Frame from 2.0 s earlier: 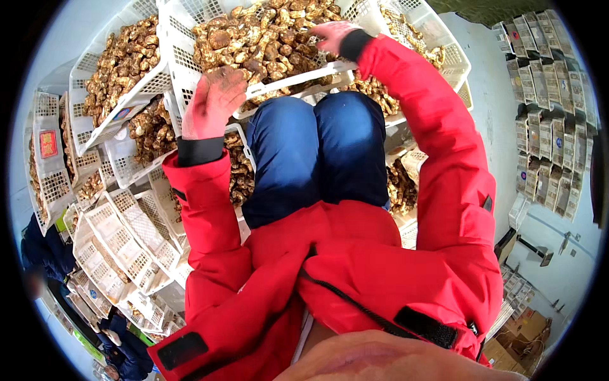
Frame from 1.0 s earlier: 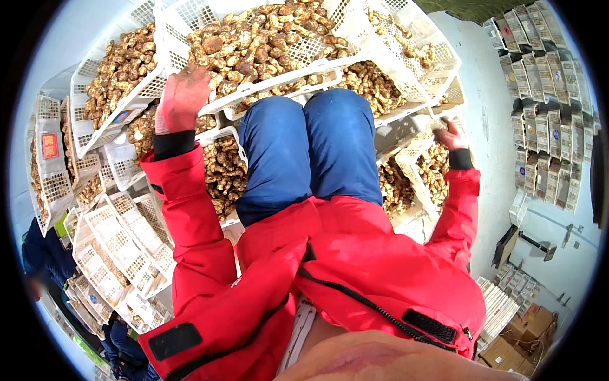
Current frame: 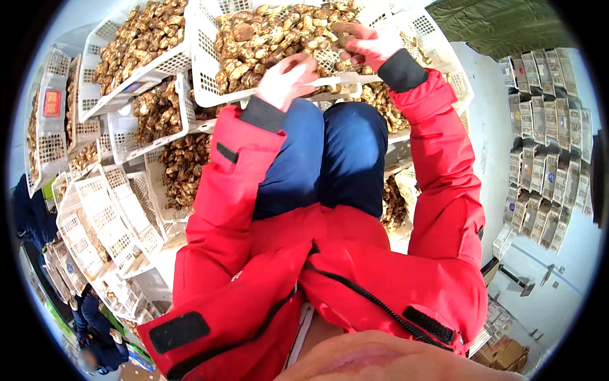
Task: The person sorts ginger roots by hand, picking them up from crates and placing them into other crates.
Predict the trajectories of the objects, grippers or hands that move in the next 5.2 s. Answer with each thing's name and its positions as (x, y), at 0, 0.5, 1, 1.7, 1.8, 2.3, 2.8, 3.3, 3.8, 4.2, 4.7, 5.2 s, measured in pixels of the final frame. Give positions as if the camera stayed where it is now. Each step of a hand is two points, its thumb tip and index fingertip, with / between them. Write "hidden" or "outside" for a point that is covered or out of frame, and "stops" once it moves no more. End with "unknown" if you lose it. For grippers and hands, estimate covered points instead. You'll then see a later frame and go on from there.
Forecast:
pale-stemmed ginger-like piece: (343, 33) (229, 64) (264, 59) hidden hidden hidden hidden hidden hidden hidden hidden hidden
long thick ginger-like piece: hidden hidden (293, 23) (313, 31) (302, 35) (256, 59) (265, 49) (267, 51) (346, 37) (358, 48) hidden hidden
thick tan ginger-like piece: hidden hidden hidden hidden hidden hidden hidden hidden hidden hidden (254, 64) (310, 21)
left hand: (300, 62)/(305, 59) (220, 63)/(236, 58) (246, 46)/(271, 43) (144, 109)/(157, 98) (191, 81)/(206, 69) (243, 57)/(266, 57) (253, 61)/(270, 62) (247, 62)/(276, 70) (252, 70)/(279, 74) (287, 61)/(301, 59) (247, 72)/(257, 60) (264, 45)/(286, 42)
right hand: (347, 46)/(334, 29) (307, 49)/(310, 39) (303, 40)/(287, 22) (339, 22)/(314, 16) (324, 20)/(296, 15) (298, 38)/(274, 30) (275, 49)/(264, 20) (278, 54)/(259, 30) (358, 47)/(345, 20) (370, 51)/(359, 33) (368, 74)/(362, 66) (328, 37)/(327, 0)

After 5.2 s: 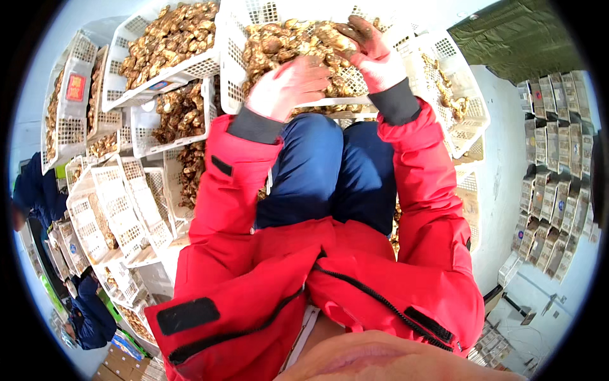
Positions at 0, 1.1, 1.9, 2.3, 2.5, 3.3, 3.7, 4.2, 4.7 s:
stubby brown ginger-like piece: hidden hidden hidden (313, 59) (337, 56) (305, 73) (314, 57) (366, 52) (442, 112)
left hand: (290, 60)/(311, 59) (267, 89)/(274, 62) (156, 42)/(171, 38) (302, 62)/(307, 58) (279, 63)/(292, 60) (298, 71)/(310, 76) (299, 69)/(321, 80) (290, 72)/(310, 80) (250, 71)/(270, 67)
right hand: (352, 57)/(353, 21) (378, 94)/(373, 86) (374, 67)/(367, 56) (325, 66)/(319, 41) (341, 60)/(331, 41) (333, 66)/(313, 49) (323, 74)/(311, 40) (365, 67)/(366, 37) (439, 122)/(440, 103)

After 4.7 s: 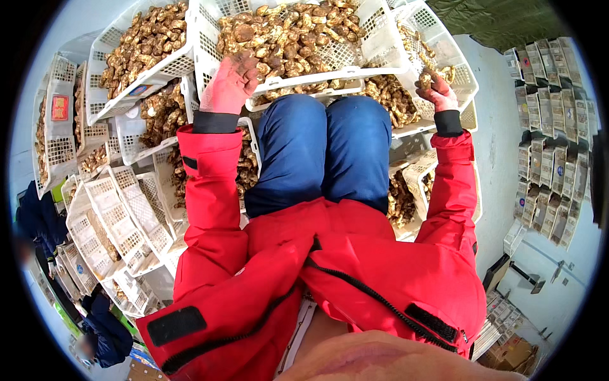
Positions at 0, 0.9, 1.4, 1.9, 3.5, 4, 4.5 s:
short tan ginger-like piece: hidden (328, 28) (268, 56) hidden hidden hidden hidden
left hand: (224, 60)/(244, 54) (274, 57)/(284, 51) (255, 55)/(260, 55) (154, 51)/(171, 33) (252, 61)/(254, 54) (261, 69)/(254, 48) (257, 69)/(247, 46)
right hand: (424, 90)/(424, 72) (348, 32)/(338, 22) (309, 50)/(303, 32) (324, 35)/(320, 25) (287, 36)/(277, 27) (281, 37)/(264, 29) (286, 45)/(257, 30)

